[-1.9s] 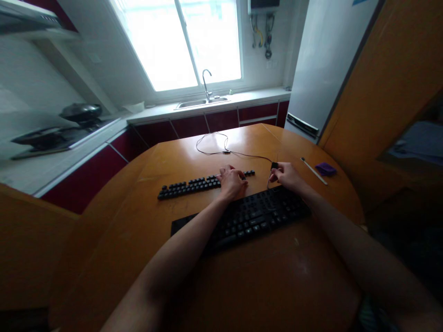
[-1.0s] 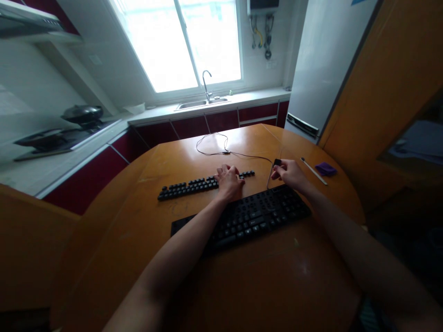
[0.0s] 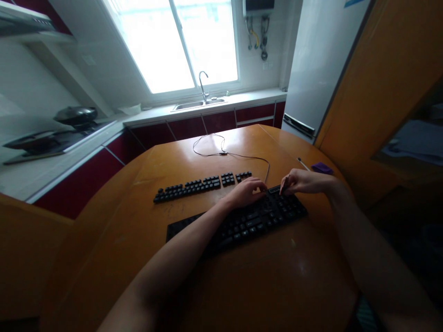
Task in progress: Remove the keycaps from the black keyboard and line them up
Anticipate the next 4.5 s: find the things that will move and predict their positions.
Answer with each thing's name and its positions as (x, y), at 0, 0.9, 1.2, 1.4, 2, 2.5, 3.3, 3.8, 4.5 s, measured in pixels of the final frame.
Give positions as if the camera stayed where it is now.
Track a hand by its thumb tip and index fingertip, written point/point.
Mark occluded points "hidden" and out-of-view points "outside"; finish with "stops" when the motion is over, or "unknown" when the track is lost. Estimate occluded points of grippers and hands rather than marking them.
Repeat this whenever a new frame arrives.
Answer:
black wire keycap puller: (283, 184) (283, 186) (279, 184) (279, 183) (277, 181) (268, 168) (267, 167) (271, 166) (272, 165)
small black keycap: hidden hidden hidden hidden hidden (264, 182) (261, 180) (260, 175) (245, 179)
left hand: (265, 193)/(267, 194) (269, 196)/(270, 196) (268, 196)/(270, 196) (268, 198)/(270, 197) (269, 202)/(270, 196) (266, 186)/(262, 179) (263, 182)/(266, 177) (260, 178)/(261, 174) (248, 182)/(247, 178)
right hand: (285, 195)/(286, 194) (286, 197)/(288, 197) (282, 194)/(281, 195) (282, 192)/(279, 195) (281, 187)/(280, 192) (266, 175)/(265, 178) (264, 172)/(263, 174) (267, 171)/(268, 174) (267, 170)/(268, 173)

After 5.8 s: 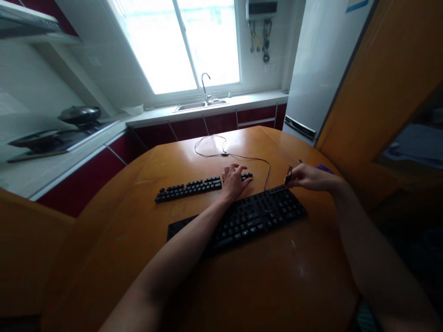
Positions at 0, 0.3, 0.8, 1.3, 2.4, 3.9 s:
black wire keycap puller: (288, 177) (288, 184) (288, 183) (284, 182) (267, 167) (275, 163)
small black keycap: hidden hidden hidden hidden (262, 179) (249, 180)
left hand: (251, 179)/(247, 169) (253, 178)/(252, 172) (257, 181)/(258, 178) (263, 189)/(263, 190) (262, 182)/(264, 178) (251, 182)/(248, 176)
right hand: (288, 187)/(287, 189) (288, 195)/(289, 196) (289, 195)/(289, 195) (285, 191)/(284, 193) (264, 172)/(262, 175) (271, 166)/(271, 169)

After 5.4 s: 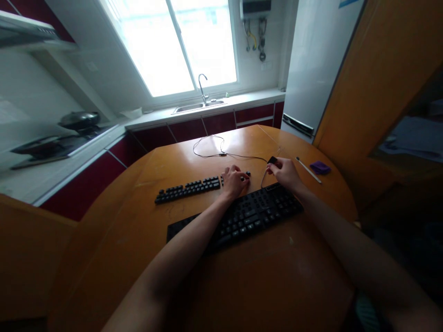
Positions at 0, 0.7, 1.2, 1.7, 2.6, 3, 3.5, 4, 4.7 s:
black wire keycap puller: (272, 160) (272, 161) (274, 161) (277, 158) (285, 178) (292, 185) (291, 179) (286, 172) (266, 164)
long black keycap: hidden hidden hidden hidden hidden hidden hidden (283, 183) (264, 176)
left hand: (249, 180)/(249, 178) (248, 179)/(241, 167) (248, 179)/(241, 168) (249, 177)/(241, 166) (277, 187)/(282, 188) (278, 190)/(282, 190) (289, 199)/(288, 190) (287, 188)/(285, 182) (266, 183)/(265, 172)
right hand: (269, 165)/(267, 168) (267, 165)/(267, 169) (269, 165)/(268, 167) (272, 163)/(271, 166) (288, 187)/(290, 189) (292, 191)/(291, 194) (289, 186)/(293, 191) (284, 177)/(289, 182) (264, 168)/(265, 175)

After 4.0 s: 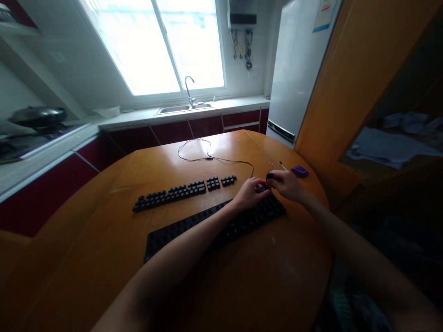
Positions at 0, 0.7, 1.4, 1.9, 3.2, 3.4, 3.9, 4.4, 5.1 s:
black wire keycap puller: (269, 176) (251, 169) (250, 172) (253, 170) (259, 166) (258, 166) (258, 166) (258, 167) (254, 171)
long black keycap: (267, 187) (248, 181) (245, 183) (247, 185) (238, 183) (237, 182) (236, 181) (236, 181) (237, 185)
left hand: (271, 192)/(268, 187) (251, 188)/(250, 177) (248, 189)/(248, 180) (247, 190)/(252, 180) (242, 188)/(237, 179) (240, 186)/(237, 179) (240, 184)/(236, 179) (240, 184)/(235, 179) (176, 176)/(178, 175)
right hand: (268, 181)/(272, 186) (248, 173)/(250, 179) (247, 176)/(248, 180) (250, 174)/(251, 179) (254, 167)/(254, 174) (255, 168)/(254, 174) (254, 168)/(254, 175) (254, 168)/(254, 176) (250, 174)/(252, 180)

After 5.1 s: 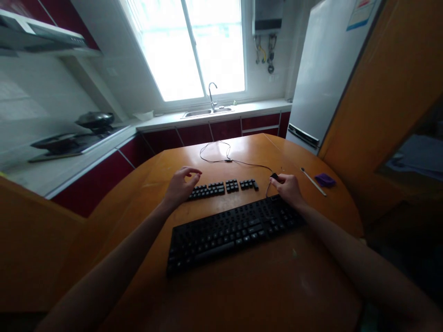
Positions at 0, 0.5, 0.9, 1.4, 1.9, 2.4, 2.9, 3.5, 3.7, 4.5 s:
black wire keycap puller: (275, 176) (268, 174) (264, 175) (264, 176) (263, 176) (263, 175) (263, 175) (201, 209) (179, 232) (180, 233)
left hand: (200, 175)/(201, 175) (178, 195)/(180, 195) (175, 199)/(176, 198) (173, 200)/(176, 198) (172, 200)/(174, 198) (173, 201)/(175, 199) (173, 201)/(175, 199) (175, 214)/(180, 214) (174, 235)/(178, 236) (172, 256)/(177, 255)
right hand: (270, 179)/(271, 184) (264, 177)/(269, 185) (261, 178)/(267, 186) (261, 179)/(266, 187) (261, 180)/(265, 187) (260, 178)/(263, 185) (260, 178)/(263, 185) (199, 216)/(199, 216) (178, 240)/(180, 242) (180, 242)/(176, 246)

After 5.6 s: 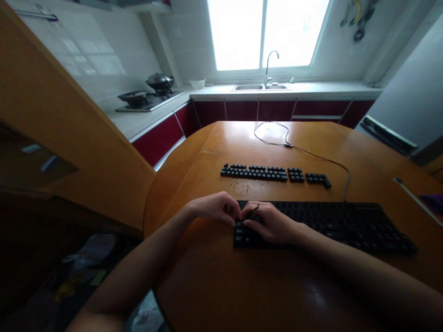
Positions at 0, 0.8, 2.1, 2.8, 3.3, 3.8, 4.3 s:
black wire keycap puller: (251, 215) (242, 212) (260, 190) (258, 192) (253, 197) stops
wide black keycap: hidden hidden (244, 200) (245, 195) (228, 184) (220, 183) (220, 181)
left hand: (235, 228)/(238, 223) (235, 231)/(235, 221) (246, 209)/(248, 197) (246, 201)/(250, 193) (230, 178)/(230, 178) (221, 180)/(219, 179) (221, 184)/(218, 178)
right hand: (246, 225)/(242, 222) (239, 223)/(238, 222) (251, 192)/(251, 195) (249, 194)/(245, 197) (245, 199)/(245, 202) (246, 198)/(246, 202) (246, 198)/(247, 204)

